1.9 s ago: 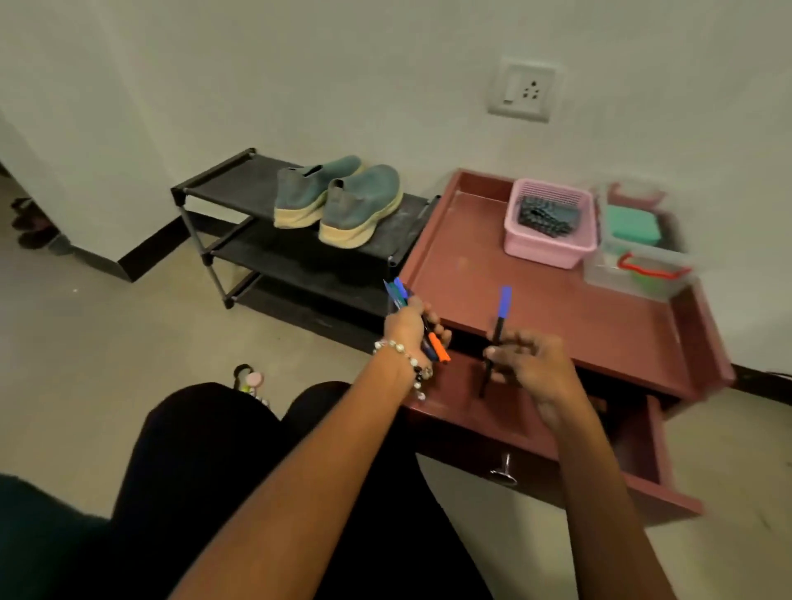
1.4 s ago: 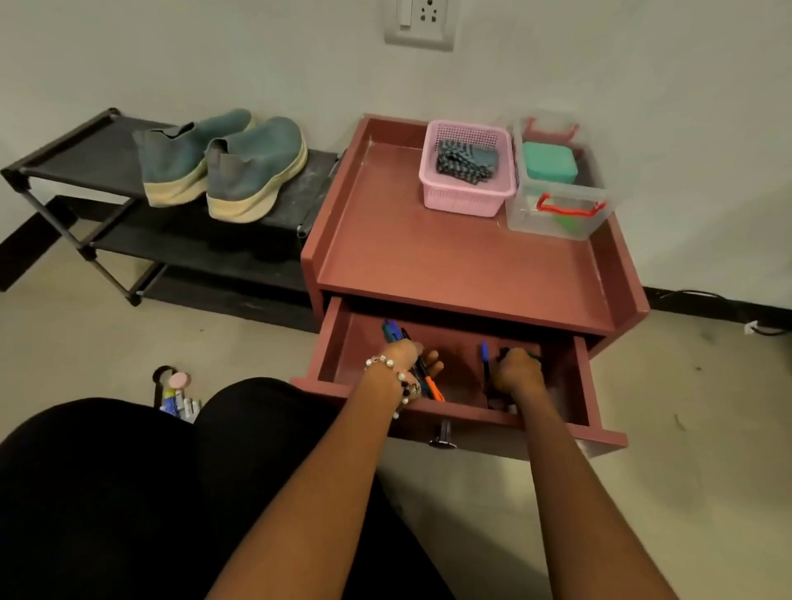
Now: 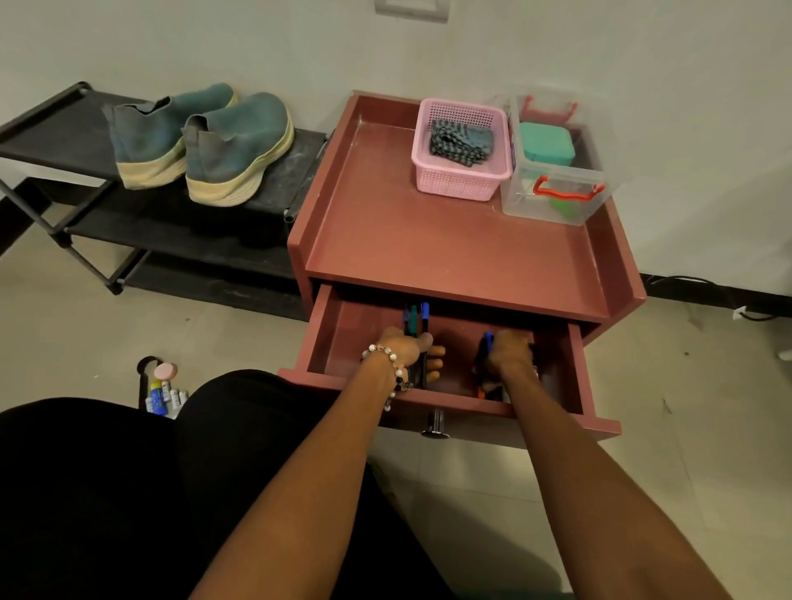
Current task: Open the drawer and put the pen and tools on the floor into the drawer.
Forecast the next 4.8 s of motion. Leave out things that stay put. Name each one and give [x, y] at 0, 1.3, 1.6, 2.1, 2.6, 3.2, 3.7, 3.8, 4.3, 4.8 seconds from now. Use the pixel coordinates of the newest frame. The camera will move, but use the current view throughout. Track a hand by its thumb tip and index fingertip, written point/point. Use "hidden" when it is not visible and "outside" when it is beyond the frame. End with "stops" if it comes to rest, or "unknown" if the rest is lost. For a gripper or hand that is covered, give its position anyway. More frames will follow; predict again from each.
bunch of pens: [418, 339] [413, 341] [418, 345] [408, 348] [420, 349] [456, 366] [459, 364] [459, 364] [459, 364] hidden
left hand: [431, 340]/[432, 347] [414, 333]/[425, 338] [426, 337]/[421, 341] [420, 336]/[402, 343] [421, 338]/[422, 336] [408, 333]/[413, 334] [400, 322]/[406, 317] [385, 310]/[391, 304] [62, 207]/[74, 206] [133, 369]/[140, 367]
right hand: [480, 372]/[489, 365] [474, 339]/[478, 340] [424, 348]/[426, 341] [449, 354]/[452, 345] [424, 344]/[429, 341] [433, 354]/[456, 345] [455, 340]/[462, 343] [431, 336]/[441, 339] [156, 256]/[162, 263] [219, 386]/[216, 376]

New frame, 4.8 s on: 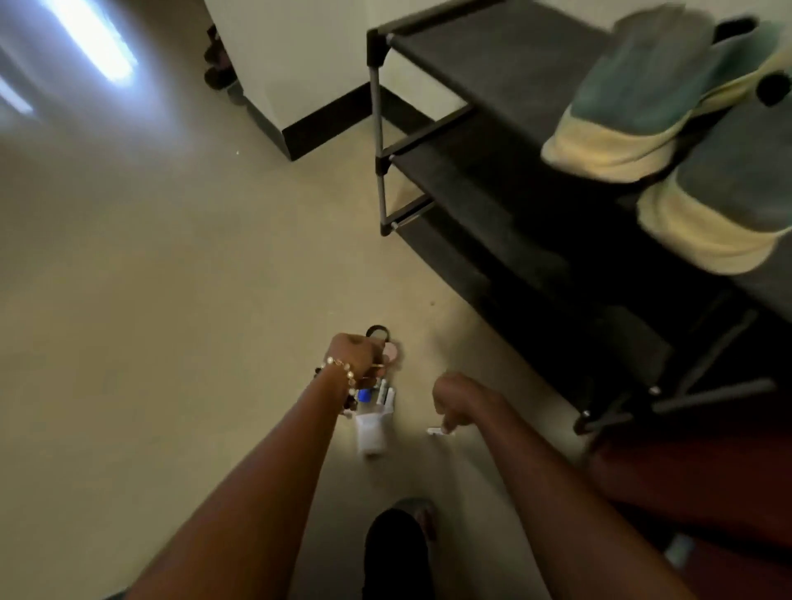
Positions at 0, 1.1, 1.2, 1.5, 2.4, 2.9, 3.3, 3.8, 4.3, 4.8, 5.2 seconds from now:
bunch of white batteries: [385, 396] [385, 396] [361, 405] [364, 404] [360, 412] [355, 409] [350, 412] [334, 412] [396, 285] outside outside
white battery: hidden hidden hidden hidden hidden hidden hidden hidden [444, 278] hidden outside
left hand: [377, 358]/[383, 360] [347, 383]/[358, 389] [349, 379]/[360, 388] [352, 366]/[370, 381] [353, 370]/[369, 389] [354, 387]/[358, 391] [338, 373]/[353, 387] [316, 381]/[331, 393] [390, 240]/[402, 265] outside outside
right hand: [442, 433]/[441, 411] [409, 407]/[403, 399] [417, 401]/[415, 397] [362, 390]/[368, 391] [365, 387]/[368, 386] [400, 392]/[396, 387] [353, 375]/[358, 377] [354, 395]/[355, 385] [433, 305]/[430, 265] outside outside

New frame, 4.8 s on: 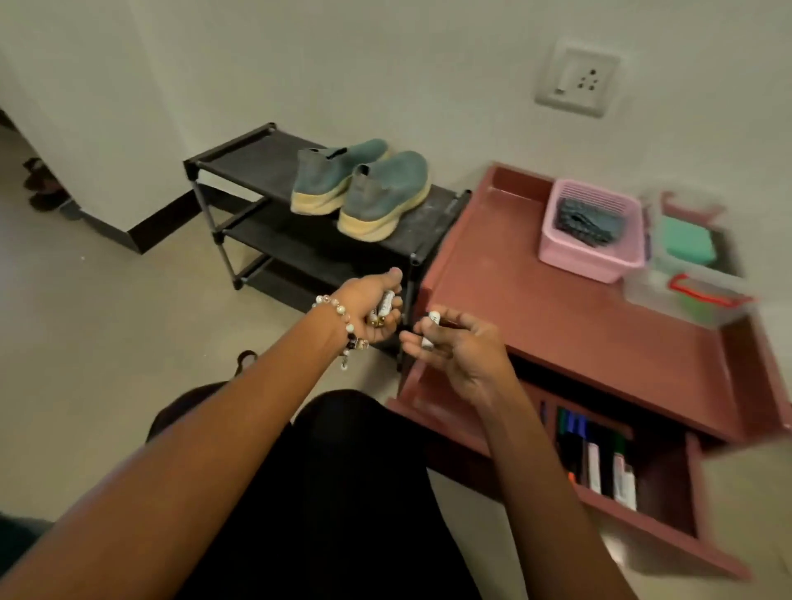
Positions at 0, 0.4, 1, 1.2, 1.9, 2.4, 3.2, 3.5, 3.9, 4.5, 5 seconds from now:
bunch of white batteries: [384, 307] [511, 412] [495, 411] [501, 412] [484, 411] [494, 404] [487, 410] [494, 412] [479, 419] [486, 419] [535, 458]
white battery: [431, 328] [575, 431] [558, 470] [555, 464] stops
left hand: [402, 274]/[398, 292] [521, 393]/[526, 403] [497, 406]/[507, 395] [511, 413]/[516, 408] [501, 394]/[501, 397] [497, 391]/[509, 397] [486, 394]/[498, 396] [500, 401]/[504, 400] [492, 393]/[486, 401] [484, 411]/[491, 407] [498, 407]/[491, 411]
right hand: [418, 330]/[424, 314] [543, 431]/[554, 418] [547, 434]/[543, 419] [517, 417]/[521, 408] [518, 424]/[520, 415] [525, 410]/[519, 399] [524, 452]/[514, 436] [518, 415]/[515, 401] [513, 417]/[510, 408] [518, 430]/[513, 423] [499, 423]/[499, 409]

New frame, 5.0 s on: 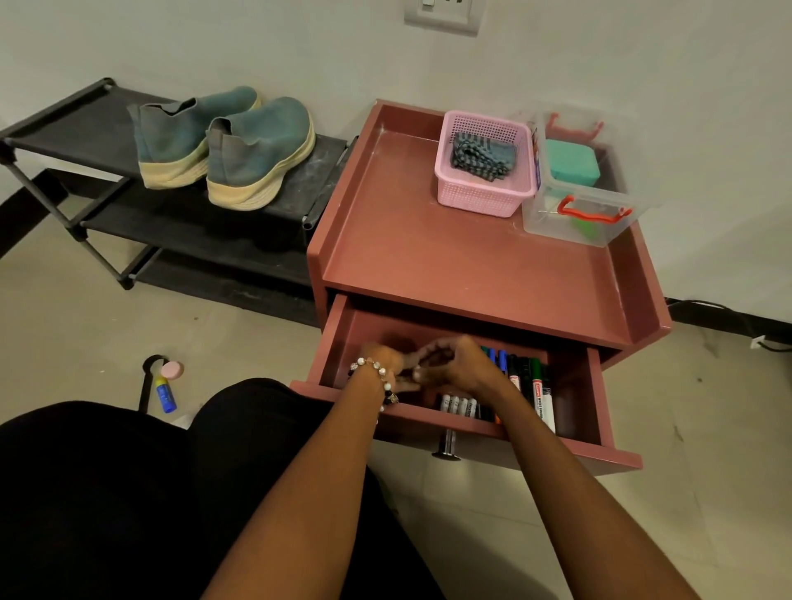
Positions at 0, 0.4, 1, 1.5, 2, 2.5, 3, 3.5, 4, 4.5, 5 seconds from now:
small clear bag with white contents: [183, 421] [183, 421] [183, 421] [183, 421] [183, 421] [173, 432] [98, 422] [98, 417] [88, 435] [75, 443] [79, 403]
blue glue stick with yellow cap: [163, 393] [163, 393] [163, 393] [163, 393] [163, 393] [163, 393] [162, 394] [131, 412] [123, 428] [111, 436] [113, 401]
small round pink container: [171, 369] [171, 369] [171, 369] [171, 369] [171, 369] [171, 369] [171, 369] [171, 369] [172, 387] [113, 422] [116, 388]
black hook: [147, 376] [147, 376] [147, 376] [147, 376] [147, 376] [147, 376] [147, 376] [147, 376] [147, 376] [139, 384] [165, 344]
left hand: [419, 362]/[414, 367] [400, 350]/[403, 357] [396, 339]/[402, 341] [162, 225]/[169, 227] [78, 336]/[88, 340] [144, 419]/[145, 420] [121, 412]/[112, 421] [128, 397]/[126, 402] [133, 416]/[123, 422] [118, 417]/[99, 426] [121, 382]/[103, 387]
right hand: [418, 378]/[417, 364] [439, 384]/[431, 380] [443, 373]/[434, 372] [231, 248]/[219, 247] [157, 334]/[156, 337] [168, 438]/[180, 420] [161, 411]/[157, 397] [138, 416]/[135, 407] [170, 385]/[164, 377] [133, 393]/[122, 384] [175, 349]/[171, 336]

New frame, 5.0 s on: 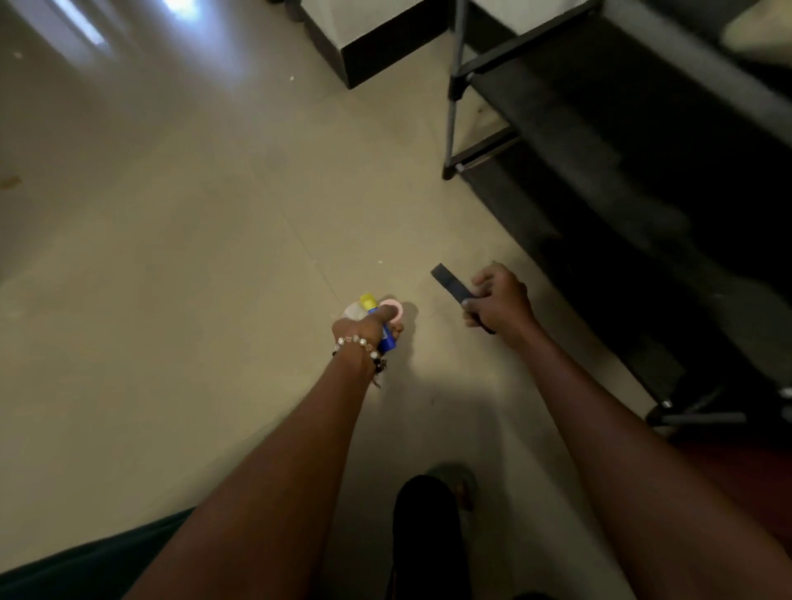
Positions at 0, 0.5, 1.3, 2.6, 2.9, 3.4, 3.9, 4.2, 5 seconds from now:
small clear bag with white contents: [355, 313] [701, 6] hidden outside outside outside outside outside outside
blue glue stick with yellow cap: [380, 323] outside hidden hidden hidden hidden hidden hidden hidden
small round pink container: [390, 310] [747, 95] outside outside outside outside stops
black hook: [460, 292] outside hidden hidden hidden hidden hidden hidden hidden
left hand: [399, 313]/[380, 301] outside/[737, 93] outside outside outside outside outside outside outside
right hand: [468, 307]/[474, 288] outside outside outside outside outside outside outside outside

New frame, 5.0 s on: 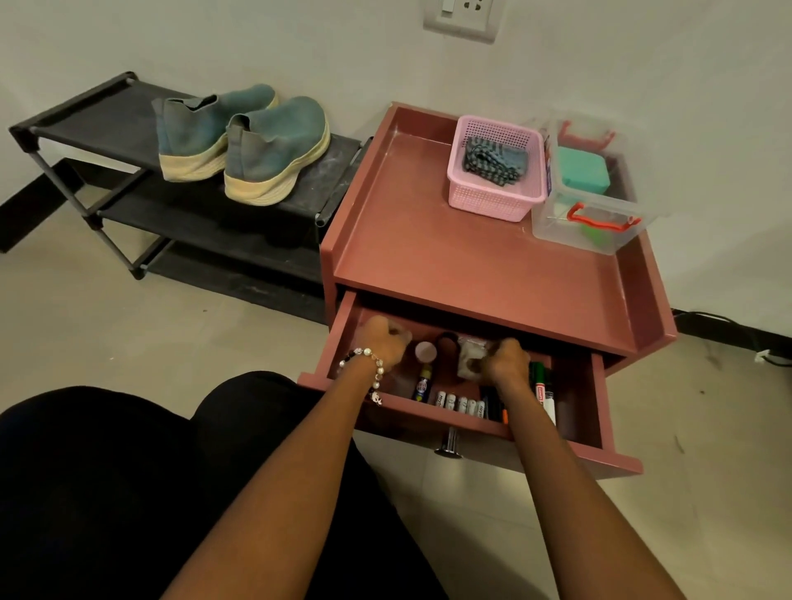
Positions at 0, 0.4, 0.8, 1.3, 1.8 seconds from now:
red drawer with metal knob: [459, 402] [459, 402] [459, 402] [464, 386] [464, 340]
left hand: [407, 331]/[405, 335] [408, 338]/[416, 340] [443, 377]/[439, 345] [430, 403]/[448, 294] [414, 336]/[436, 277]
right hand: [470, 362]/[487, 353] [462, 368]/[484, 360] [470, 368]/[478, 359] [495, 422]/[541, 312] [507, 342]/[525, 288]

